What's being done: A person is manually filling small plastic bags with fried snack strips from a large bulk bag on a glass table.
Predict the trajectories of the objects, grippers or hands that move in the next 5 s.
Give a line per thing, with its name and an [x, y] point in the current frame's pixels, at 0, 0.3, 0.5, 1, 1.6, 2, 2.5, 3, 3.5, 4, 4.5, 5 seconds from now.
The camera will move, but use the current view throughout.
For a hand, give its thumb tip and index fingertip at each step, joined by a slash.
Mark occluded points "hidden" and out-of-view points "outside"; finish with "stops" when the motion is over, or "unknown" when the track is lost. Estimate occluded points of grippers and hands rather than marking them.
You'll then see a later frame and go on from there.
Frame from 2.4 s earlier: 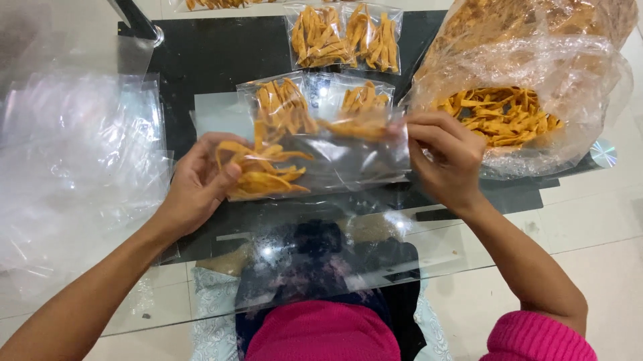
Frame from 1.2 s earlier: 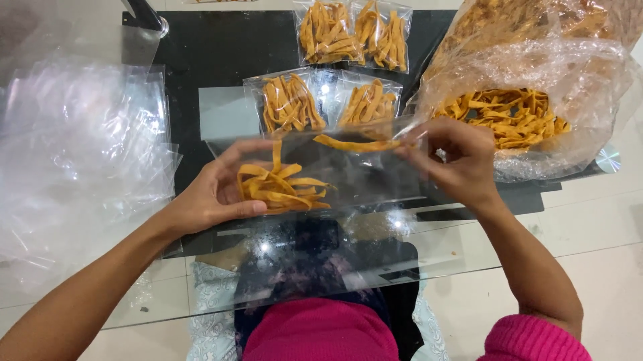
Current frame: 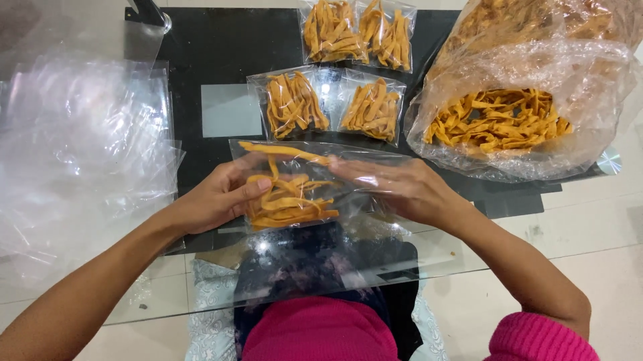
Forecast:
small clear plastic bag of snack strips: [320, 187] [321, 175] [302, 133] [279, 105] [285, 113] [286, 115] [288, 120] [297, 129] [314, 169] [319, 176] stops
orange fried snack strip: [286, 151] [288, 166] hidden hidden hidden hidden hidden hidden hidden hidden hidden hidden
long wavy fried snack strip: hidden hidden hidden hidden hidden hidden [540, 94] [453, 105] [334, 131] [312, 150] [303, 156] [299, 156]
left hand: [269, 180]/[292, 155] [260, 169]/[283, 146] [243, 151]/[256, 123] [211, 124]/[223, 108] [209, 124]/[231, 114] [212, 125]/[237, 115] [215, 128]/[239, 118] [220, 133]/[244, 122] [254, 166]/[274, 138] [263, 180]/[283, 146] [270, 189]/[289, 162] [277, 192]/[294, 167]
right hand: [363, 180]/[334, 171] [382, 163]/[365, 153] [451, 116]/[436, 106] [436, 120]/[463, 105] [480, 106]/[484, 101] [518, 99]/[512, 103] [531, 89]/[519, 106] [497, 120]/[511, 124] [401, 139]/[402, 137] [372, 167]/[367, 165] [366, 181]/[363, 178] [359, 171]/[361, 172]

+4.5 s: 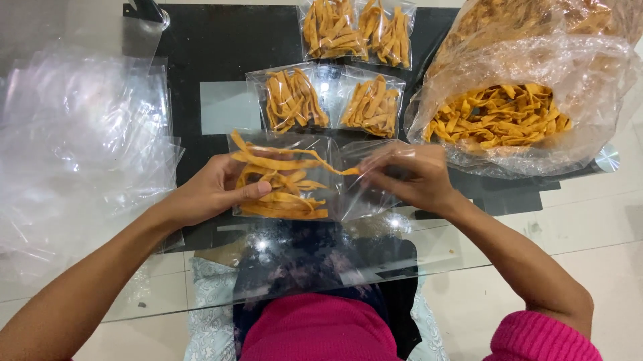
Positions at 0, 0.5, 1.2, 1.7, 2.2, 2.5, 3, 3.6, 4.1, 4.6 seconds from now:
small clear plastic bag of snack strips: [318, 176] [317, 176] [254, 83] [266, 92] [272, 102] [274, 105] [275, 106] [278, 109] [284, 119] [304, 155]
long wavy fried snack strip: [301, 151] [298, 151] [230, 84] [241, 91] [242, 99] [245, 101] [246, 103] [249, 105] [255, 111] [281, 140]
short curved fried snack strip: hidden hidden hidden hidden hidden hidden hidden hidden [502, 104] [371, 139]
left hand: [269, 185]/[288, 158] [276, 187]/[292, 163] [208, 121]/[219, 98] [217, 127]/[228, 107] [226, 136]/[236, 109] [227, 137]/[235, 112] [229, 138]/[239, 112] [229, 138]/[236, 116] [234, 144]/[240, 117] [250, 160]/[257, 128]
right hand: [364, 177]/[362, 174] [358, 167]/[360, 167] [489, 108]/[494, 101] [486, 117]/[484, 107] [494, 94]/[491, 93] [519, 104]/[518, 103] [499, 101]/[509, 104] [495, 100]/[494, 105] [522, 109]/[524, 107] [405, 148]/[402, 143]

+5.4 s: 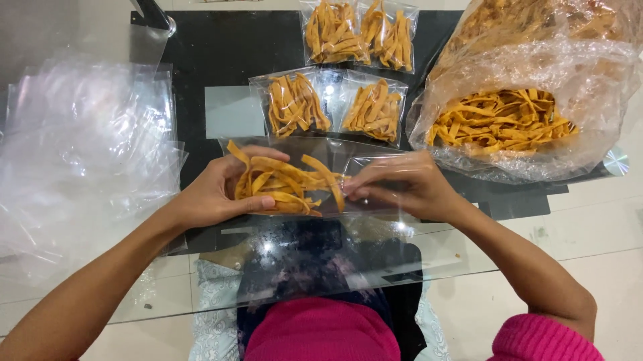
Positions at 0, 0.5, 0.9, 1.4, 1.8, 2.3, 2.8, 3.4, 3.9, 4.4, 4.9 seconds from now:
small clear plastic bag of snack strips: [318, 178] [263, 95] [255, 87] [274, 107] [294, 126] [309, 164] [319, 171] [317, 178] [321, 176] [266, 91] [257, 91]
flat fried snack strip: hidden hidden hidden hidden [476, 128] [358, 165] [339, 178] [326, 178] hidden hidden hidden
left hand: [271, 202]/[287, 156] [228, 146]/[233, 112] [215, 145]/[218, 108] [227, 142]/[244, 122] [239, 153]/[248, 127] [256, 172]/[269, 135] [269, 195]/[279, 137] [267, 194]/[282, 132] [265, 192]/[279, 133] [199, 117]/[228, 103] [194, 117]/[229, 105]
right hand: [356, 190]/[344, 189] [475, 126]/[448, 122] [487, 110]/[493, 112] [465, 100]/[469, 105] [514, 142]/[525, 131] [397, 167]/[393, 161] [369, 179]/[367, 169] [353, 191]/[351, 183] [378, 184]/[349, 173] [474, 129]/[487, 123] [502, 103]/[506, 105]

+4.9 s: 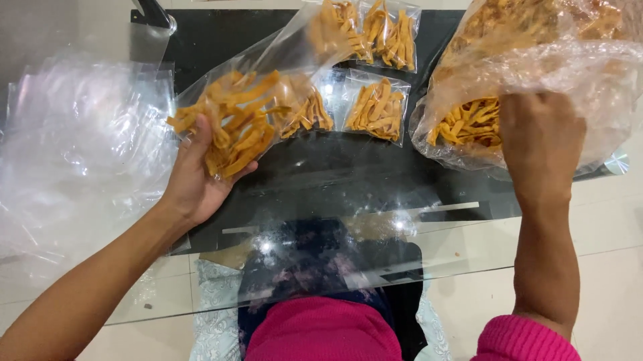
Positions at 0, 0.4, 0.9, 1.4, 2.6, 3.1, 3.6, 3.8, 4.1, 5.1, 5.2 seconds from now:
small clear plastic bag of snack strips: [263, 92] [274, 107] [275, 115] [279, 116] [303, 149] [306, 161] [302, 155] [278, 121] [256, 89] [266, 103] [265, 104]
orange fried snack strip: hidden hidden hidden [515, 98] [342, 119] [311, 140] [296, 147] hidden hidden hidden hidden
left hand: [201, 119]/[234, 106] [211, 119]/[243, 123] [214, 126]/[244, 124] [220, 132]/[243, 122] [254, 159]/[258, 127] [260, 164]/[263, 127] [254, 160]/[263, 130] [223, 134]/[241, 123] [207, 118]/[218, 108] [210, 120]/[228, 113] [210, 121]/[228, 113]
right hand: [507, 105]/[512, 106] [506, 112]/[504, 120] [499, 107]/[493, 118] [523, 122]/[515, 110] [376, 120]/[383, 111] [359, 161]/[343, 139] [369, 164]/[344, 142] [404, 146]/[391, 127] [535, 125]/[517, 120] [532, 107]/[523, 114] [530, 104]/[519, 113]

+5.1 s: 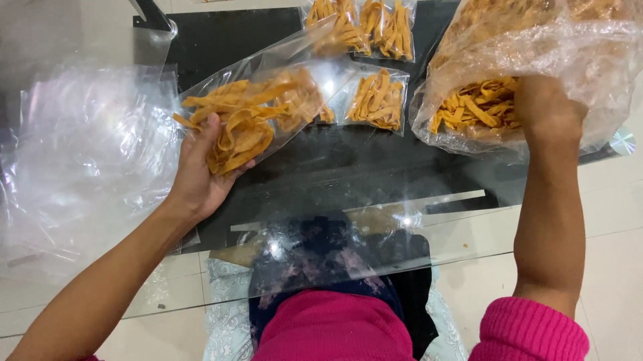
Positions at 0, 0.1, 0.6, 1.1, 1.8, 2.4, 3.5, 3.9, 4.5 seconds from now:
small clear plastic bag of snack strips: [267, 98] [266, 99] [267, 100] [268, 101] [268, 102] [269, 105] [306, 147] [306, 137] [314, 144]
long thin fried snack strip: hidden hidden hidden hidden hidden hidden [366, 143] [363, 131] [322, 163]
left hand: [214, 117]/[230, 110] [213, 118]/[231, 110] [215, 118]/[231, 110] [215, 119]/[230, 110] [216, 122]/[231, 111] [217, 123]/[232, 111] [259, 165]/[267, 138] [244, 135]/[254, 116] [265, 168]/[253, 115]
right hand: [533, 92]/[525, 100] [531, 89]/[520, 99] [522, 88]/[517, 94] [528, 96]/[518, 106] [505, 93]/[503, 98] [491, 84]/[491, 100] [390, 126]/[410, 108] [401, 110]/[403, 98] [367, 159]/[365, 149]

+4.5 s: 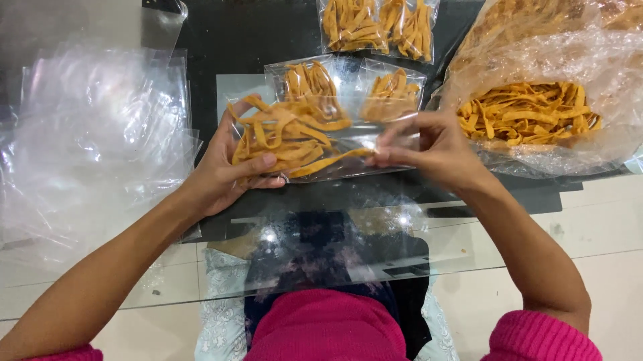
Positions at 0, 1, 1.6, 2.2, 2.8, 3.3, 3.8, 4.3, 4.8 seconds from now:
small clear plastic bag of snack strips: [323, 138] [328, 156] [322, 140] [323, 139] [319, 135] [320, 138] [324, 139] [328, 145] [329, 160]
long thin fried snack strip: [332, 159] [300, 185] [301, 167] [302, 164] [301, 161] [299, 177] [307, 179] [304, 183] [305, 193]
thin bent fried snack strip: hidden hidden hidden [543, 70] [417, 114] [373, 122] [366, 111] [344, 120] [302, 121]
left hand: [272, 161]/[262, 104] [278, 179]/[276, 108] [275, 169]/[265, 101] [277, 168]/[270, 105] [272, 166]/[260, 102] [278, 176]/[265, 98] [283, 183]/[263, 100] [279, 178]/[265, 98] [284, 184]/[284, 114]
right hand: [378, 159]/[377, 148] [367, 186]/[341, 189] [513, 86]/[534, 103] [549, 90]/[544, 87] [452, 105]/[452, 97] [394, 133]/[400, 122] [395, 119]/[410, 111] [381, 137]/[381, 127] [357, 179]/[329, 148]

